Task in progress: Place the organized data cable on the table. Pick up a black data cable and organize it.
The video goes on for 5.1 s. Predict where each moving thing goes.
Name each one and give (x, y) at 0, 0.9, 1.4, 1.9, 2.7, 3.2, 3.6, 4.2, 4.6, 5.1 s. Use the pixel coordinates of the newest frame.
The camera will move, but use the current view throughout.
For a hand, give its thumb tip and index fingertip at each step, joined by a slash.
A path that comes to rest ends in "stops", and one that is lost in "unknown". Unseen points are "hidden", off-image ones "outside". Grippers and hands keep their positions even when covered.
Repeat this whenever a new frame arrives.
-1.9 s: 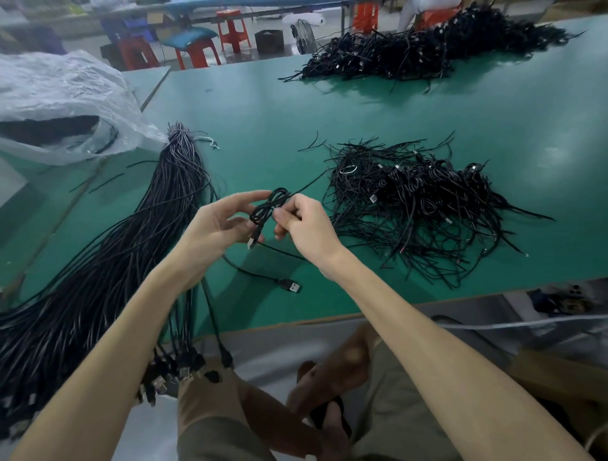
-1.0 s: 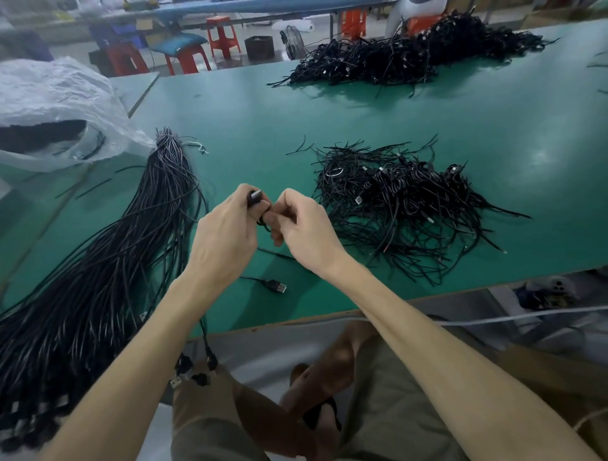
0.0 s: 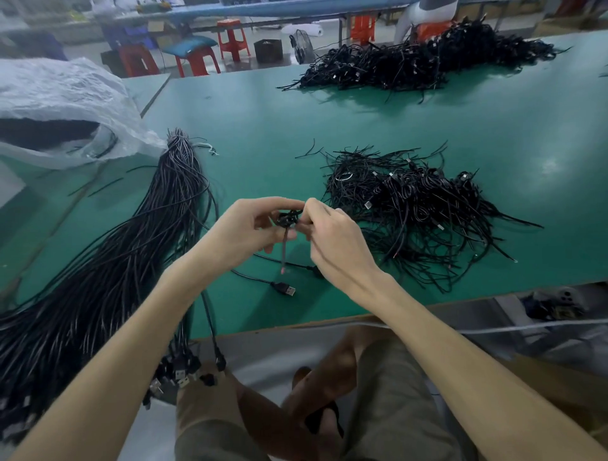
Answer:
black USB data cable: (288, 219) (276, 201) (268, 234) (284, 227) (410, 189) hidden hidden hidden hidden hidden
black USB data cable: (269, 259) (269, 259) (269, 259) (269, 259) (283, 262) (338, 227) (290, 225) (287, 234) (291, 228) (312, 246)
left hand: (295, 234)/(306, 207) (284, 199)/(256, 222) (283, 220)/(268, 243) (292, 203)/(292, 246) (276, 256)/(278, 258) (322, 228)/(320, 233) (252, 179)/(274, 185) (238, 166)/(257, 183) (233, 160)/(272, 190) (329, 257)/(320, 287)
right hand: (321, 229)/(310, 226) (295, 218)/(299, 225) (308, 220)/(295, 227) (292, 231)/(292, 200) (398, 192)/(416, 186) (292, 245)/(281, 226) (294, 238)/(286, 257) (301, 249)/(293, 270) (308, 238)/(315, 271) (321, 216)/(350, 249)

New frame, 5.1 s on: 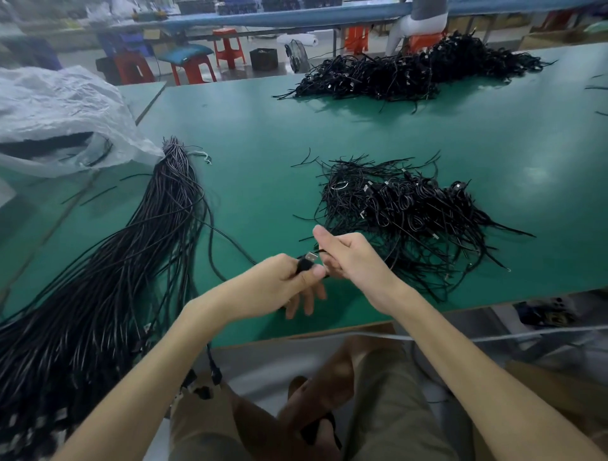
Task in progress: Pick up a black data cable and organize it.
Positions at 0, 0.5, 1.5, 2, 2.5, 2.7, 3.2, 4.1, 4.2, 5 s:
black USB data cable: (309, 259) (275, 233) (288, 261) (274, 246) (264, 243) (259, 230) (230, 220) (245, 235) (238, 228) (238, 232)
left hand: (325, 268)/(316, 298) (266, 215)/(300, 217) (307, 266)/(296, 299) (291, 253)/(284, 270) (282, 246)/(292, 272) (275, 222)/(297, 219) (218, 185)/(253, 189) (266, 230)/(266, 261) (261, 222)/(263, 257) (235, 206)/(242, 219)
right hand: (317, 226)/(346, 260) (296, 223)/(317, 265) (291, 230)/(314, 272) (287, 227)/(295, 273) (282, 228)/(283, 277) (281, 227)/(288, 276) (264, 240)/(299, 274) (264, 203)/(264, 252) (264, 203)/(260, 251) (244, 244)/(253, 242)

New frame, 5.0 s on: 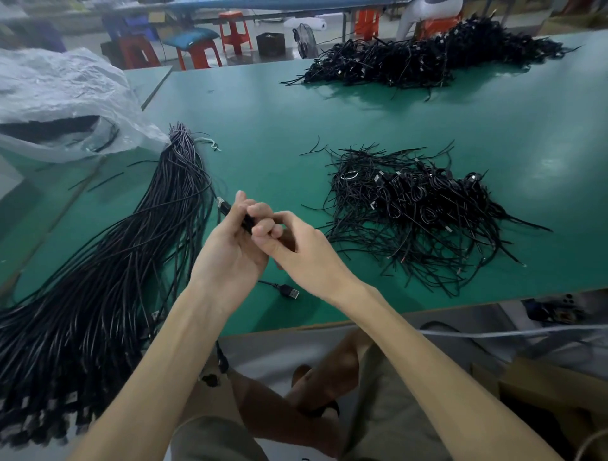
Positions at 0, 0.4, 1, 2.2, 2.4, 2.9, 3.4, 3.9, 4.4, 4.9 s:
black USB data cable: (247, 221) (268, 229) (256, 230) (278, 257) (283, 252) (267, 217) (267, 214) (276, 219) (289, 225) (291, 226)
black twist tie: hidden hidden hidden hidden hidden hidden hidden (313, 199) (272, 225) (273, 219)
left hand: (243, 194)/(251, 209) (267, 202)/(282, 218) (274, 237)/(293, 243) (290, 258)/(279, 269) (284, 256)/(271, 268) (260, 220)/(257, 246) (261, 220)/(264, 244) (267, 227)/(266, 251) (277, 230)/(274, 254) (275, 227)/(282, 253)
right hand: (253, 234)/(262, 232) (262, 244)/(263, 223) (266, 256)/(267, 229) (301, 256)/(295, 263) (308, 252)/(297, 256) (335, 224)/(348, 216) (343, 219)/(349, 221) (309, 205)/(308, 213) (283, 230)/(301, 229) (278, 225)/(304, 229)

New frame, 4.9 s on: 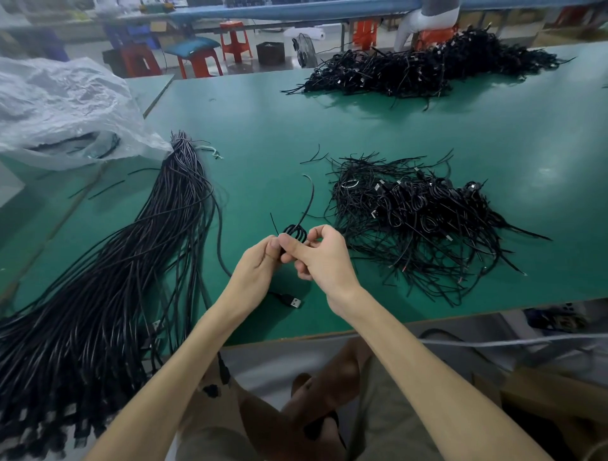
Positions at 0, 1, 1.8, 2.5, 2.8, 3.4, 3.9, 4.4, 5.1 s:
black USB data cable: (294, 235) (280, 242) (277, 242) (277, 239) (279, 239) (294, 215) (287, 242) (289, 228) (297, 250)
left hand: (278, 236)/(284, 262) (272, 234)/(282, 267) (265, 237)/(267, 264) (264, 232)/(273, 264) (253, 248)/(274, 237) (288, 219)/(285, 240) (276, 234)/(295, 235) (294, 232)/(298, 243) (306, 232)/(284, 267)
right hand: (281, 234)/(307, 238) (269, 262)/(272, 229) (272, 259)/(284, 261) (282, 245)/(294, 256) (294, 238)/(303, 247) (296, 235)/(308, 243) (307, 240)/(313, 243) (303, 238)/(310, 238) (305, 247)/(315, 248)

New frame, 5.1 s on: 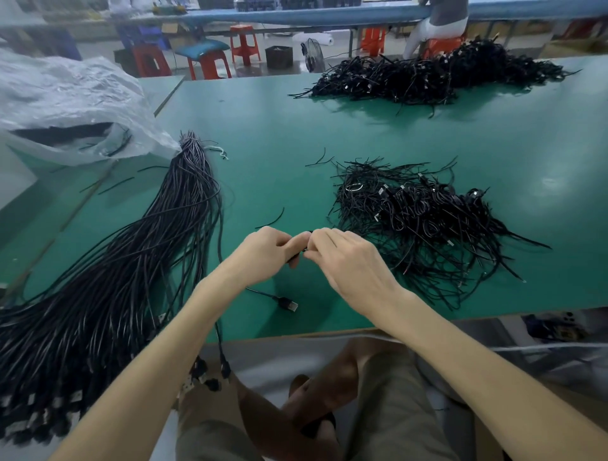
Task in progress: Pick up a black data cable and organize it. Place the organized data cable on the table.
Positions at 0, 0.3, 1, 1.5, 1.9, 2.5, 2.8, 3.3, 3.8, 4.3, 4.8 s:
black USB data cable: (300, 250) (308, 249) (419, 196) hidden hidden hidden hidden hidden hidden hidden hidden
black USB data cable: (257, 292) (257, 292) (276, 294) (333, 236) (299, 259) (294, 274) (287, 248) (262, 247) (286, 279) (258, 243) (257, 249)
left hand: (309, 232)/(286, 266) (309, 233)/(297, 264) (281, 294)/(278, 291) (336, 212)/(348, 223) (261, 180)/(276, 192) (305, 298)/(288, 324) (298, 258)/(311, 277) (242, 211)/(288, 207) (261, 222)/(253, 277) (261, 245)/(281, 237) (235, 210)/(289, 210)
right hand: (308, 247)/(318, 248) (311, 255)/(311, 230) (410, 198)/(426, 195) (308, 279)/(306, 261) (307, 275)/(303, 300) (296, 243)/(323, 286) (295, 217)/(313, 268) (286, 236)/(300, 286) (300, 241)/(326, 279) (279, 230)/(286, 281) (279, 256)/(296, 295)

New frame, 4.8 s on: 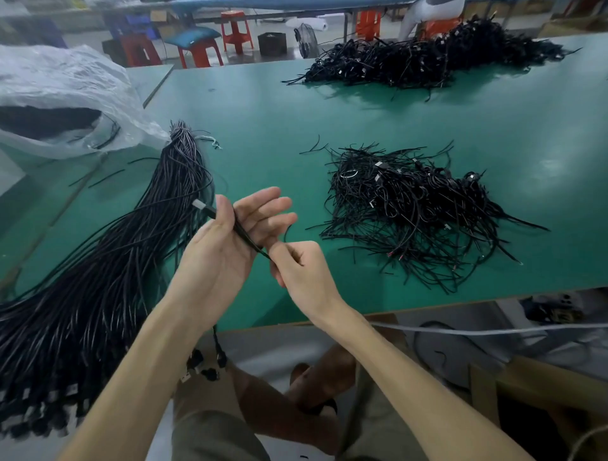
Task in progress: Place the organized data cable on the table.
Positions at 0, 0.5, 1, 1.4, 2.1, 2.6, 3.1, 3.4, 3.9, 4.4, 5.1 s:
black USB data cable: (245, 235) (258, 245) (260, 237) (258, 225) (267, 235) (267, 234) (286, 217) (293, 217) (267, 244) (284, 255) (250, 211)
left hand: (224, 197)/(280, 196) (280, 260)/(280, 282) (260, 208)/(293, 206) (258, 196)/(286, 187) (273, 212)/(298, 211) (280, 213)/(308, 229) (282, 211)/(306, 226) (292, 214)/(299, 235) (275, 248)/(266, 238) (283, 254)/(283, 251) (244, 216)/(250, 239)
right hand: (271, 244)/(289, 282) (269, 207)/(299, 245) (271, 207)/(289, 256) (271, 209)/(281, 253) (265, 251)/(268, 237) (263, 253)/(266, 232) (288, 245)/(291, 222) (284, 235)/(293, 211) (277, 255)/(280, 243) (312, 258)/(291, 255) (290, 247)/(305, 237)

